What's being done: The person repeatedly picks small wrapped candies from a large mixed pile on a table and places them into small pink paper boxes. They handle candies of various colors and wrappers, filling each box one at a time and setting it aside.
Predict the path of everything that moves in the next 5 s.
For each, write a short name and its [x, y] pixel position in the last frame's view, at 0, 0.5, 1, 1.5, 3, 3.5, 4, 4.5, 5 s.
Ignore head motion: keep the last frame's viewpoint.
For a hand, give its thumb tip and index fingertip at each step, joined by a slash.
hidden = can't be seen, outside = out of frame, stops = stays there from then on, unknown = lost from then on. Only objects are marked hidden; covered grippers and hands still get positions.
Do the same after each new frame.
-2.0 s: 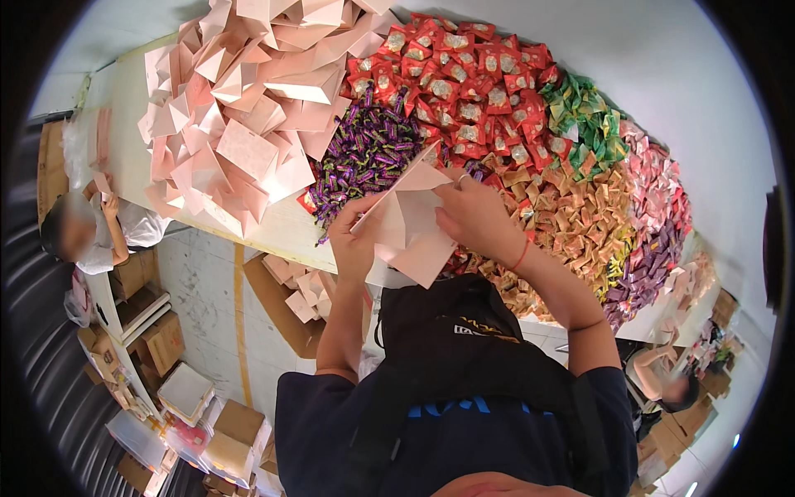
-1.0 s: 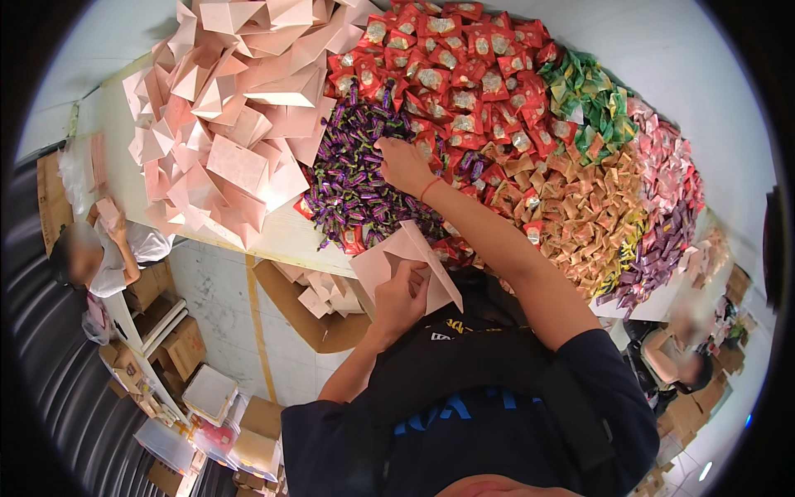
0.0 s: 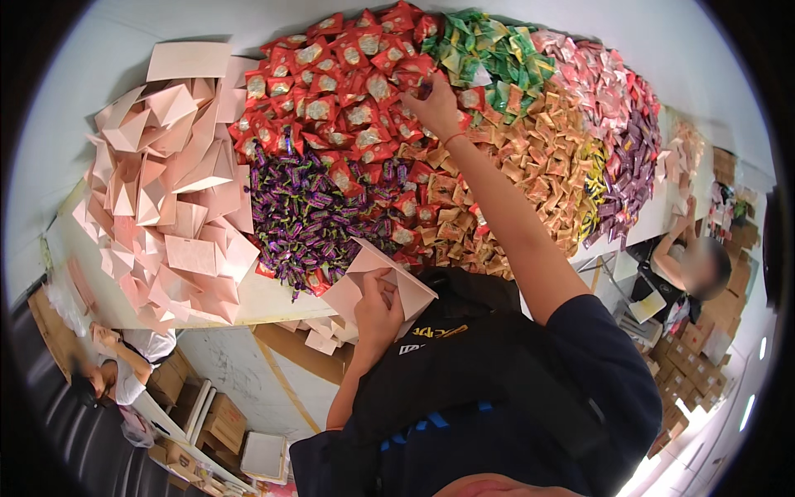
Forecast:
pink paper box: [379, 286] [385, 288] [389, 278] [402, 279] [513, 265] [544, 258] [557, 247] [558, 243] [557, 240]
handful of assorted wrapped candies: [421, 91] [418, 78] [471, 66] [550, 120] [604, 164] [611, 183] [591, 260] [577, 256] [561, 249]
left hand: [395, 291]/[384, 271] [401, 291]/[392, 270] [405, 285]/[397, 264] [416, 285]/[407, 263] [522, 268]/[518, 245] [543, 291]/[554, 254] [564, 273]/[569, 234] [560, 274]/[574, 229] [553, 266]/[568, 214]
right hand: [406, 93]/[425, 87] [402, 77]/[419, 79] [457, 67]/[476, 61] [533, 112]/[544, 110] [597, 159]/[599, 157] [603, 178]/[602, 176] [591, 256]/[592, 246] [600, 259]/[590, 241] [615, 176]/[625, 178]

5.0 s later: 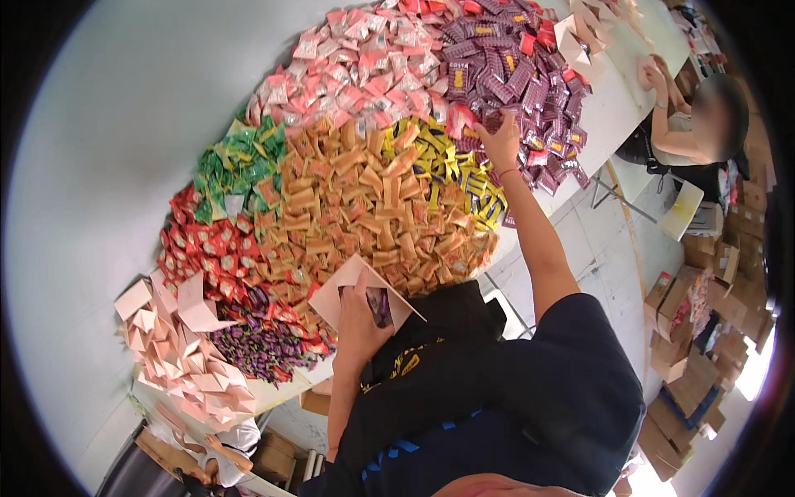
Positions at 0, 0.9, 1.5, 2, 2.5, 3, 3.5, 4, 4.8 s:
pink paper box: [366, 301] [354, 268] [331, 306] [343, 288] [341, 272] [372, 282] [427, 236] [608, 118] [595, 108]
handful of assorted wrapped candies: [379, 306] [367, 268] hidden hidden hidden hidden hidden hidden hidden
purple and red candy packets: [492, 121] [417, 126] [346, 317] [360, 288] [356, 277] [379, 278] [429, 237] [608, 115] hidden
left hand: [389, 321]/[361, 269] [381, 282]/[344, 235] [376, 311]/[315, 277] [376, 298]/[336, 266] [350, 278]/[340, 271] [365, 276]/[355, 277] [422, 230]/[415, 222] [363, 224]/[366, 217] [217, 312]/[200, 319]
right hand: [482, 123]/[501, 113] [419, 96]/[414, 89] [355, 305]/[338, 295] [387, 295]/[377, 284] [375, 276]/[366, 273] [403, 313]/[397, 308] [445, 283]/[441, 278] [602, 133]/[602, 130] [521, 125]/[519, 116]

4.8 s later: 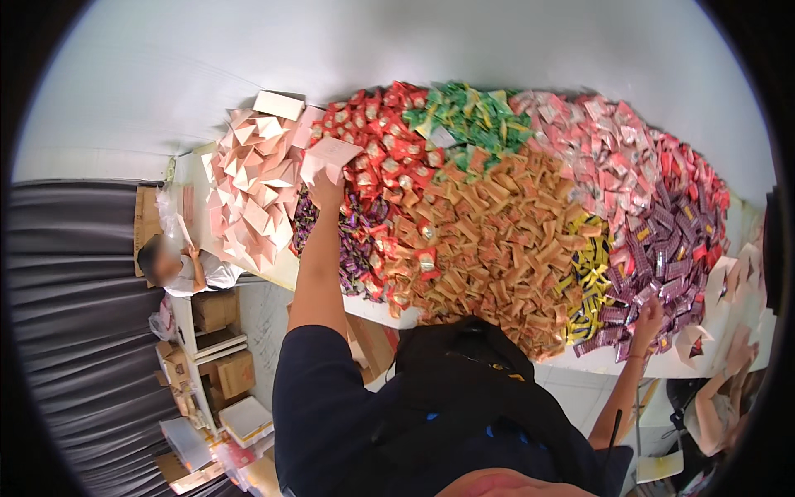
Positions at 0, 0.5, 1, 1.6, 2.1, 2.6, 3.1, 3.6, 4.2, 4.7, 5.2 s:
pink paper box: [328, 159] [299, 166] [330, 158] [288, 238] [321, 272] [328, 279] [332, 271] [332, 270] [336, 275] [349, 293] [367, 280]
handful of assorted wrapped candies: hidden hidden hidden hidden hidden hidden [385, 192] [391, 206] [462, 263] [464, 237] [511, 131]
left hand: [341, 178]/[322, 166] [335, 185]/[311, 166] [346, 140]/[331, 132] [281, 252]/[275, 235] [309, 285]/[305, 268] [338, 305]/[335, 269] [341, 299]/[339, 264] [342, 296]/[340, 262] [342, 299]/[343, 265] [354, 317]/[355, 282] [372, 306]/[374, 270]
right hand: [648, 304]/[652, 297] [423, 256]/[422, 248] [436, 313]/[437, 309] [298, 239]/[325, 200] [350, 264]/[360, 243] [348, 255]/[359, 233] [385, 190]/[385, 189] [383, 212]/[397, 206] [444, 259]/[464, 254] [460, 244]/[464, 218] [501, 135]/[511, 130]

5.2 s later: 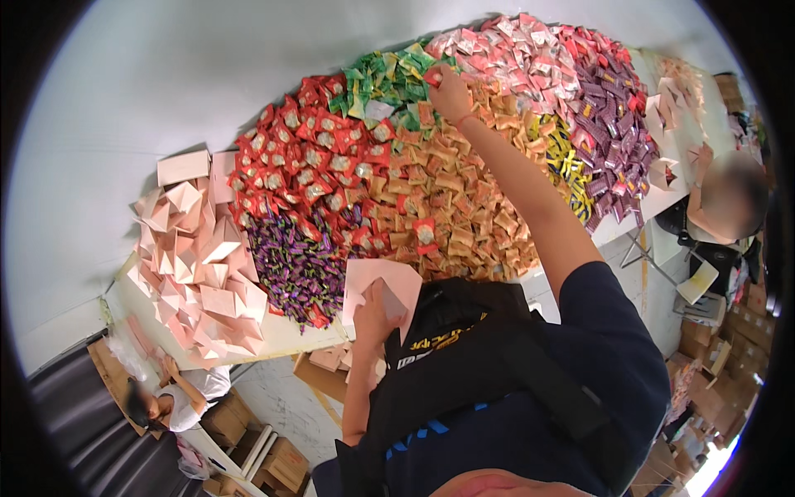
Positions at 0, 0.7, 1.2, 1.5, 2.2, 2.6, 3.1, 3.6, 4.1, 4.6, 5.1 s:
pink paper box: [383, 294] [384, 288] [385, 284] [442, 260] [482, 229] [483, 219] [489, 220] [491, 216] [498, 214] [486, 219] [494, 215]
handful of assorted wrapped candies: [434, 78] [509, 79] [573, 130] [586, 185] [555, 209] [501, 220] [497, 229] [497, 229] [502, 226] [492, 233] [500, 230]
purple and red candy packets: hidden hidden hidden hidden hidden hidden hidden hidden hidden [583, 95] [579, 52]
left hand: [399, 317]/[379, 281] [402, 311]/[383, 274] [403, 312]/[382, 272] [449, 289]/[442, 241] [488, 250]/[490, 207] [485, 244]/[481, 210] [485, 238]/[479, 211] [491, 236]/[486, 207] [486, 241]/[492, 208] [486, 240]/[485, 213] [493, 238]/[496, 210]
right hand: [427, 87]/[433, 77] [508, 86]/[507, 77] [556, 131]/[560, 132] [573, 183]/[572, 184] [557, 197]/[557, 202] [494, 216]/[499, 210] [506, 224]/[505, 201] [503, 235]/[497, 211] [512, 223]/[509, 189] [577, 103]/[589, 89] [575, 49]/[577, 47]

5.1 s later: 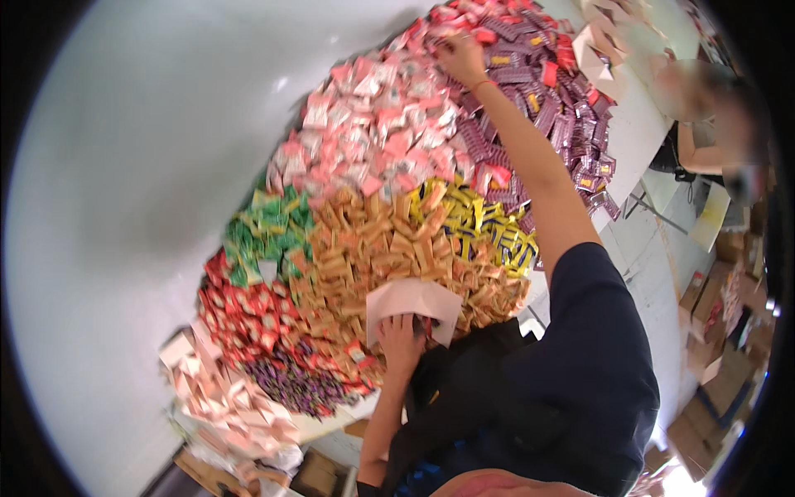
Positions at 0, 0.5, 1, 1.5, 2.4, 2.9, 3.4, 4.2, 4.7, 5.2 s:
pink paper box: [414, 313] [411, 318] [400, 320] [404, 377] [430, 424] [512, 373] [634, 152] [627, 134] stops
pink paper box: hidden hidden hidden hidden hidden hidden hidden [255, 432] [254, 422] [277, 455]
handful of assorted wrapped candies: [424, 326] [414, 325] [406, 325] [401, 369] hidden hidden hidden hidden hidden hidden
purple and red candy packets: [443, 46] [441, 45] [420, 87] [413, 372] [439, 410] [516, 357] [629, 149] hidden hidden hidden
left hand: [421, 334]/[411, 310] [420, 344]/[416, 331] [409, 350]/[414, 341] [428, 385]/[433, 381] [432, 431]/[437, 432] [522, 392]/[525, 372] [482, 331]/[477, 320] [332, 416]/[336, 414] [260, 398]/[262, 413] [317, 445]/[302, 440]
right hand: [436, 46]/[440, 39] [433, 54]/[441, 50] [426, 87]/[422, 86] [421, 378]/[399, 364] [476, 418]/[459, 412] [532, 380]/[536, 374] [623, 172]/[623, 174] [474, 239]/[468, 227] [409, 360]/[406, 352] [299, 426]/[287, 401]

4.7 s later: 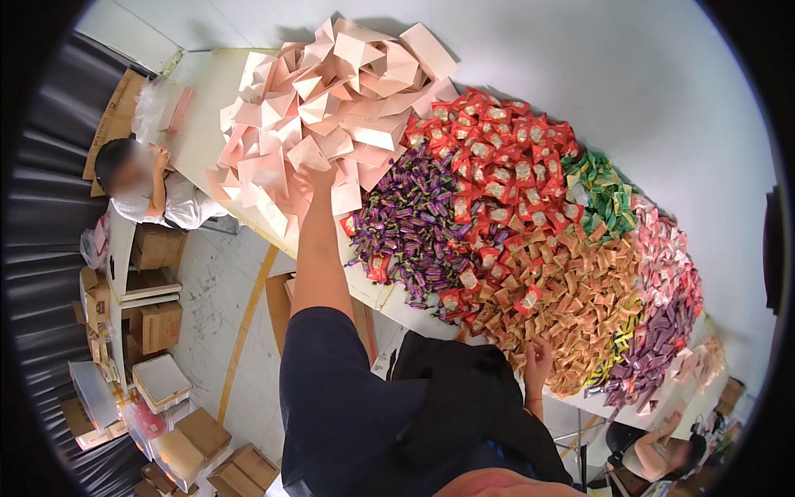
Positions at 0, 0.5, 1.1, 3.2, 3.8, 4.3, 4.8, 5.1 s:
pink paper box: [308, 159] [394, 237] [421, 315] [432, 306] [492, 306] [510, 309] [524, 316] [522, 324]
handful of assorted wrapped candies: hidden hidden hidden [532, 283] [594, 244] [588, 222] [643, 260] [640, 263]
left hand: [336, 163]/[301, 165] [387, 286]/[363, 253] [415, 320]/[412, 301] [410, 329]/[415, 284] [458, 331]/[470, 287] [470, 330]/[483, 288] [480, 331]/[497, 292] [480, 331]/[498, 289]
right hand: [532, 345]/[535, 339] [424, 254]/[442, 227] [446, 315]/[443, 303] [523, 278]/[534, 271] [582, 238]/[584, 241] [581, 220]/[591, 225] [638, 256]/[640, 260] [636, 260]/[640, 263]

